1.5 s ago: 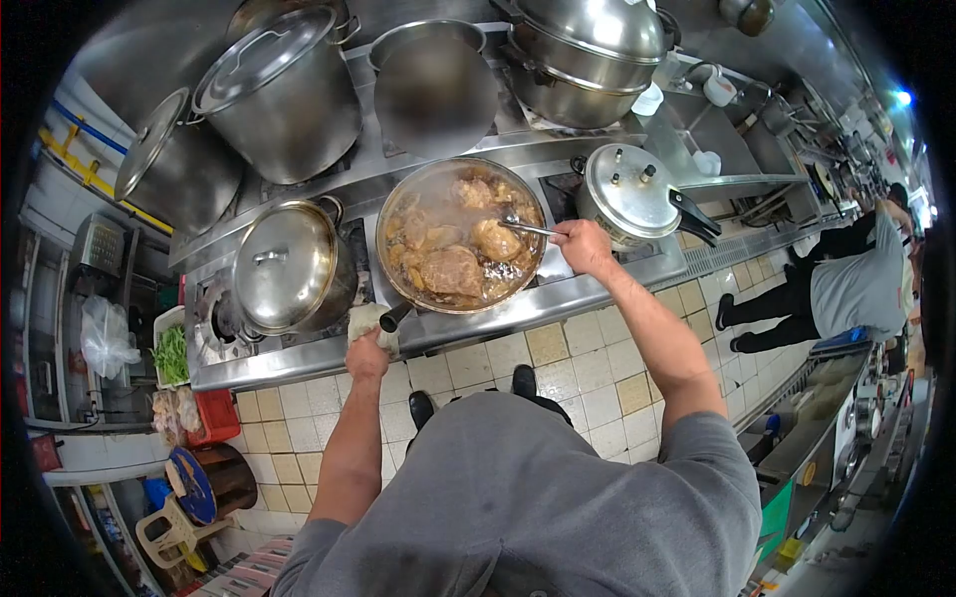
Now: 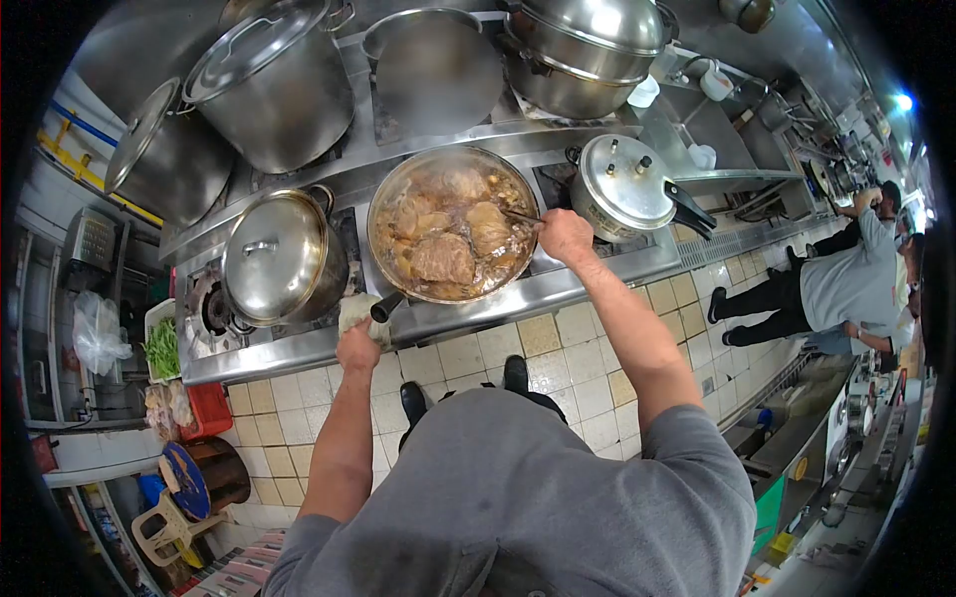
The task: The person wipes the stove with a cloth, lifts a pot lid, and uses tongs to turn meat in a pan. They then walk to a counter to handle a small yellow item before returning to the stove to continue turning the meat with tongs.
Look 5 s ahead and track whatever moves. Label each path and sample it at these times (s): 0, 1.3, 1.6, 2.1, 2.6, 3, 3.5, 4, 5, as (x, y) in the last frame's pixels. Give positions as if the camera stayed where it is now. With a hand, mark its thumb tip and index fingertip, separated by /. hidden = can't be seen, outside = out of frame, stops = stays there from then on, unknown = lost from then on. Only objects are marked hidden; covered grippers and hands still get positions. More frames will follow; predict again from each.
metal tongs: (523, 218) (505, 237) (514, 256) (475, 281) (468, 272) (473, 271) (478, 279) (500, 268) (469, 277)
pale golden meat piece: (487, 227) (418, 219) stops
left hand: (371, 340)/(369, 316) (393, 317)/(371, 296) stops
right hand: (540, 223)/(547, 226) (527, 246)/(533, 247) (534, 272)/(539, 263) (502, 296)/(498, 284) (493, 283)/(497, 278) (493, 284)/(499, 276) (497, 287)/(496, 298) (515, 289)/(521, 282) (494, 297)/(500, 300)

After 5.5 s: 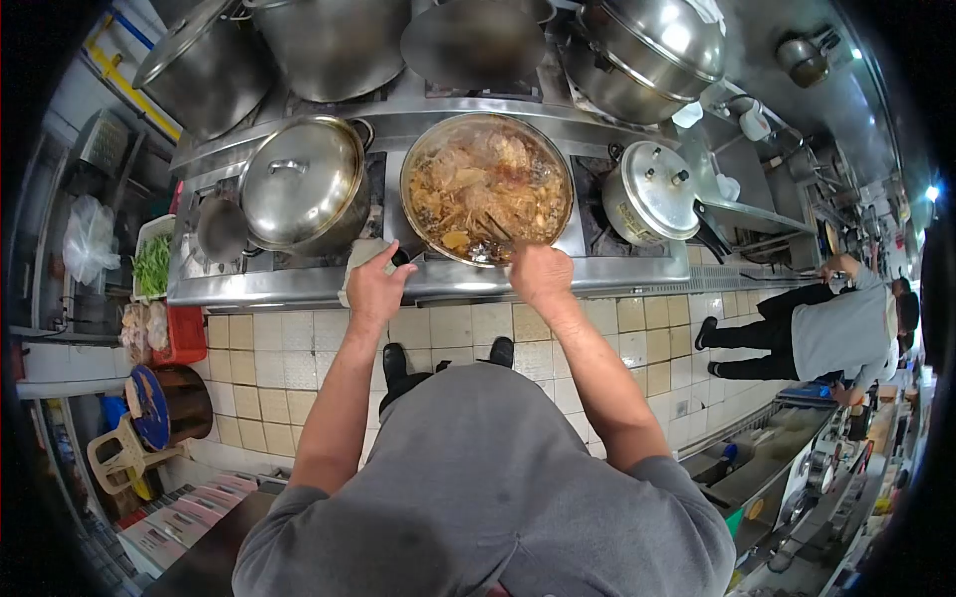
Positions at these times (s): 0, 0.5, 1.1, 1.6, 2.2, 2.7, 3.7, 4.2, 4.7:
metal tongs: (497, 231) (516, 223) (523, 222) (529, 229) (530, 246) (529, 205) (500, 175) (486, 161) (522, 191)
right hand: (521, 256)/(522, 253) (538, 234)/(536, 225) (549, 240)/(547, 225) (551, 240)/(559, 235) (542, 256)/(549, 254) (547, 221)/(552, 211) (438, 131)/(438, 124) (508, 166)/(510, 160) (544, 199)/(544, 192)

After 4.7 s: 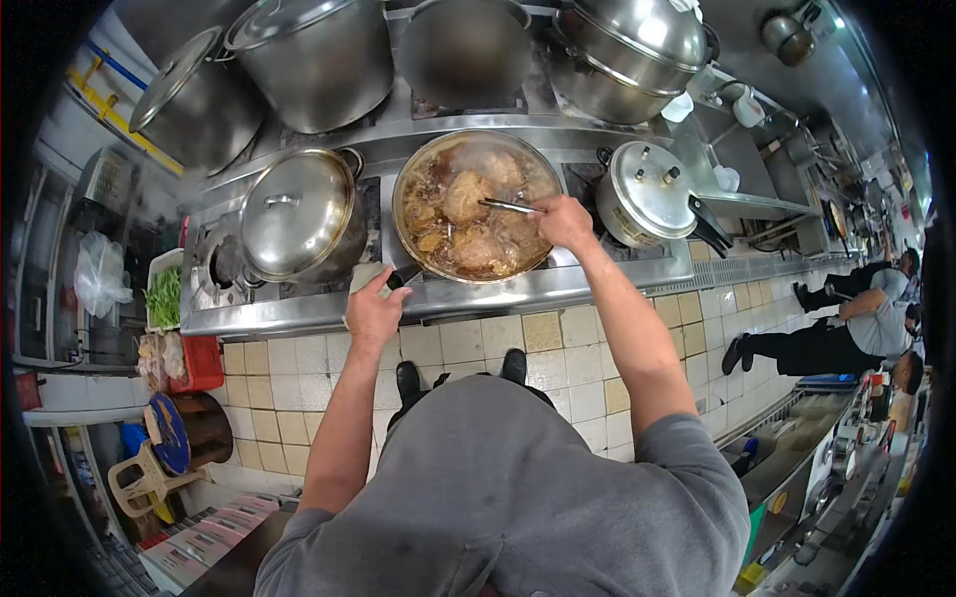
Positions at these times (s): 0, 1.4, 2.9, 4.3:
metal tongs: (509, 206) (500, 212) (506, 170) (554, 195)
right hand: (532, 212)/(532, 204) (523, 215)/(525, 209) (528, 179)/(534, 175) (569, 207)/(576, 199)

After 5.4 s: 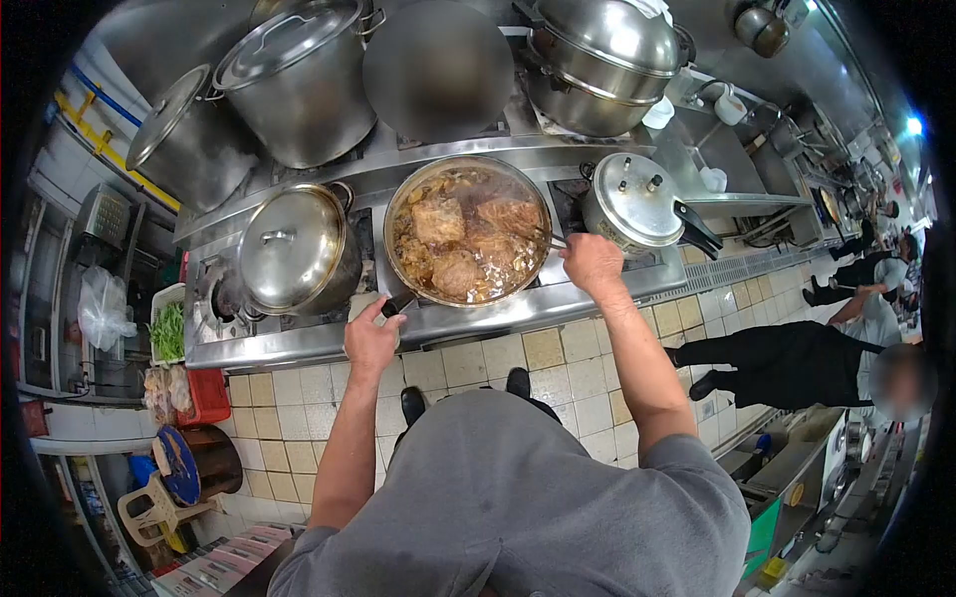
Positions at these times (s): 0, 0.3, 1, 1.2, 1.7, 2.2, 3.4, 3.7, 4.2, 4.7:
metal tongs: (547, 237) (564, 221) (538, 211) (537, 212) (533, 224) (526, 217) (605, 358) (617, 397) (587, 372) (592, 372)
reddish brown meat piece: (508, 215) (510, 215) (495, 209) (493, 206) (489, 204) (477, 198) stops
right hand: (566, 251)/(575, 248) (586, 228)/(586, 225) (559, 219)/(561, 219) (557, 219)/(559, 214) (547, 229)/(555, 227) (537, 230)/(543, 224) (604, 376)/(613, 382) (605, 404)/(607, 415) (581, 387)/(591, 394) (585, 386)/(596, 395)

